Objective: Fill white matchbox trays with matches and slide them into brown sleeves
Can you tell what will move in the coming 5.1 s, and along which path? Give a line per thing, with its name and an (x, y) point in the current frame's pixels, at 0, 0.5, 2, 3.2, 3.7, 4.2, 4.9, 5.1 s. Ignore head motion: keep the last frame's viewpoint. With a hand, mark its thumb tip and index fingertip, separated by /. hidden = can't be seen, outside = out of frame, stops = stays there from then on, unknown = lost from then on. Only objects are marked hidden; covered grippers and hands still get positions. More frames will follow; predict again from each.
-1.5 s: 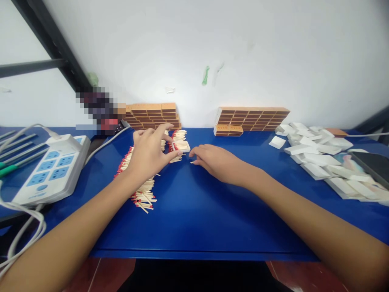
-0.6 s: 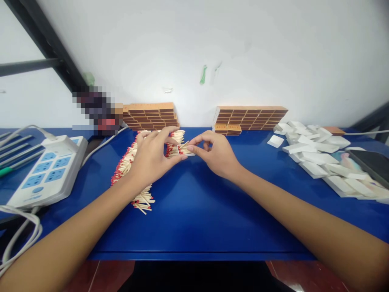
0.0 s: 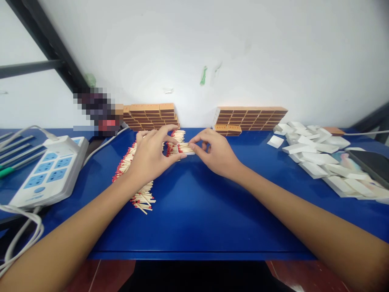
white tray full of matches: (186, 148) (180, 142) (177, 143) (191, 162) (191, 165) stops
red-tipped match: hidden hidden (178, 168) (189, 158) (190, 161) hidden hidden hidden
left hand: (185, 153)/(179, 129) (180, 148)/(173, 123) (176, 147)/(170, 124) (189, 167)/(188, 140) (188, 172)/(190, 150) (190, 174)/(191, 155) (190, 176)/(192, 167) (190, 176)/(192, 166)
right hand: (193, 145)/(190, 147) (191, 146)/(189, 147) (183, 163)/(184, 165) (193, 155)/(192, 158) (193, 162)/(194, 165) (195, 138)/(197, 141) (166, 122)/(166, 109) (164, 124)/(166, 115)

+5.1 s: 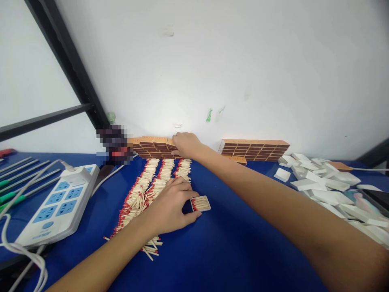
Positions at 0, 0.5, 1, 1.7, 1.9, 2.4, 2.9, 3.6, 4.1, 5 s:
white tray full of matches: (201, 204) (201, 204) (203, 206) (203, 206) (203, 207) (203, 207) (203, 207) (198, 205) (185, 182) (197, 190)
brown matchbox sleeve: hidden (204, 161) (209, 193) (209, 193) (209, 193) (209, 193) (209, 193) (214, 189) (215, 189) (219, 190)
bunch of brown sleeves: hidden hidden (160, 172) (160, 169) (159, 168) (159, 166) (237, 170) (254, 182) stops
left hand: (200, 213)/(201, 201) (201, 213)/(202, 202) (202, 215)/(202, 205) (202, 216)/(202, 205) (203, 216)/(202, 205) (203, 216)/(202, 205) (202, 215)/(201, 206) (195, 212)/(198, 203) (184, 188)/(183, 179) (195, 198)/(194, 183)
right hand: (173, 153)/(175, 144) (197, 166)/(203, 158) (209, 184)/(206, 172) (161, 178)/(161, 162) (161, 179)/(160, 161) (160, 176)/(157, 160) (233, 175)/(241, 170) (214, 192)/(211, 182) (207, 187)/(207, 185) (222, 197)/(213, 185)

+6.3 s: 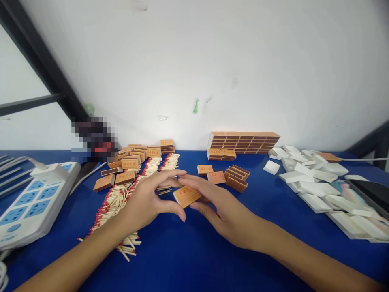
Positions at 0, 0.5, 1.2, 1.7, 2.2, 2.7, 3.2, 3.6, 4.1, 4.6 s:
brown matchbox sleeve: (187, 195) (249, 156) (242, 155) stops
white matchbox tray: (272, 167) (272, 167) (272, 167) (272, 167) (272, 167) (272, 167) (254, 176) (203, 222) (204, 223) (198, 223)
left hand: (190, 218)/(185, 172) (188, 202)/(185, 174) (205, 160)/(197, 165) (219, 157)/(207, 155) (197, 165)/(190, 166) (182, 196)/(186, 192) (183, 201)/(188, 195) (199, 241)/(202, 208) (199, 241)/(198, 220) (207, 254)/(213, 225)
right hand: (194, 206)/(177, 182) (247, 159)/(245, 152) (235, 156)/(248, 153) (236, 156)/(247, 152) (235, 164)/(248, 167) (267, 157)/(274, 155) (246, 178)/(251, 173) (226, 180)/(228, 176) (292, 151)/(298, 149) (276, 162)/(281, 160)

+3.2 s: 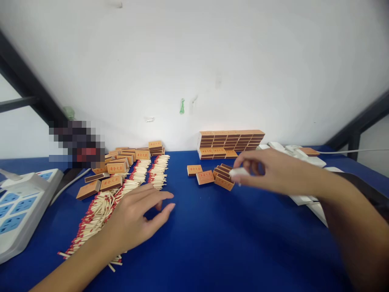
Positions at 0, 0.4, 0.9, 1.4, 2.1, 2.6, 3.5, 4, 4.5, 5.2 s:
white matchbox tray: (239, 174) (191, 223) (193, 224) (186, 225) (177, 221) (183, 236) (187, 246) (171, 223) (159, 206) (143, 228)
white matchbox tray: hidden hidden hidden hidden (259, 173) (206, 199) (201, 185) stops
red-tipped match: hidden hidden hidden hidden hidden hidden (158, 195) (161, 193) (161, 206) (146, 222)
left hand: (170, 204)/(175, 197) (188, 243)/(190, 209) (187, 242)/(186, 222) (195, 256)/(200, 226) (177, 228)/(177, 216) (186, 248)/(180, 233) (179, 260)/(173, 242) (165, 234)/(155, 226) (155, 216)/(150, 206) (135, 239)/(138, 223)
right hand: (232, 177)/(238, 171) (212, 180)/(216, 175) (277, 147)/(283, 145) (262, 159)/(267, 156) (257, 174)/(261, 171) (206, 206)/(207, 206) (164, 193)/(168, 195) (164, 192)/(168, 193) (168, 204)/(172, 205) (142, 197)/(146, 198)

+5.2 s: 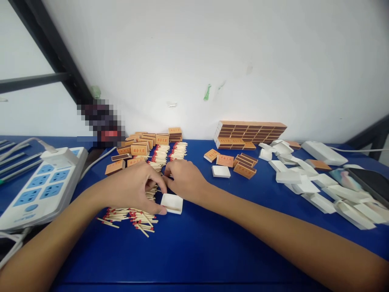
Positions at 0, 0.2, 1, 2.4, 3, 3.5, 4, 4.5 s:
white matchbox tray: (172, 204) (173, 203) (174, 192) (176, 193) (178, 188) stops
red-tipped match: hidden hidden (174, 178) (180, 182) (178, 188) hidden hidden hidden
left hand: (165, 212)/(164, 200) (166, 212)/(164, 201) (171, 203)/(165, 191) (171, 204)/(169, 191) (174, 197)/(171, 186) stops
right hand: (164, 178)/(167, 180) (175, 177)/(177, 180) (181, 179)/(185, 181) (186, 181)/(188, 182) (182, 186)/(186, 188) (179, 173)/(180, 175) (184, 176)/(186, 177) (182, 176)/(184, 177)

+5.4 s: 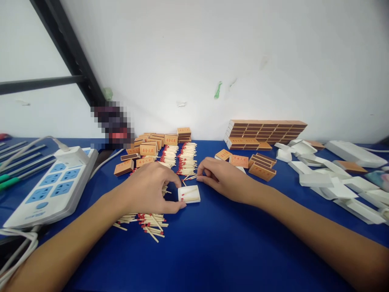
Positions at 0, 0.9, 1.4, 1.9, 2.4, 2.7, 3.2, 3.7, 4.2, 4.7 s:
white matchbox tray: (189, 195) (192, 202) (179, 174) (180, 181) (186, 184) (189, 187) (187, 190) (188, 191) (188, 191) (190, 196)
red-tipped match: (191, 178) (192, 180) (184, 185) (195, 178) (186, 183) (187, 187) (187, 190) (187, 191) (187, 193) hidden
left hand: (184, 203)/(180, 193) (185, 212)/(183, 198) (172, 183)/(169, 174) (174, 187)/(170, 180) (180, 189)/(177, 180) (183, 195)/(179, 184) (181, 197)/(179, 186) (182, 198)/(180, 188) (183, 199)/(181, 188) (183, 205)/(181, 194)
right hand: (199, 177)/(201, 178) (197, 179)/(201, 182) (185, 189)/(193, 193) (202, 176)/(205, 178) (191, 183)/(197, 182) (191, 182)/(195, 182) (192, 185)/(193, 187) (195, 190)/(194, 193) (191, 191)/(198, 193) (198, 179)/(199, 180)

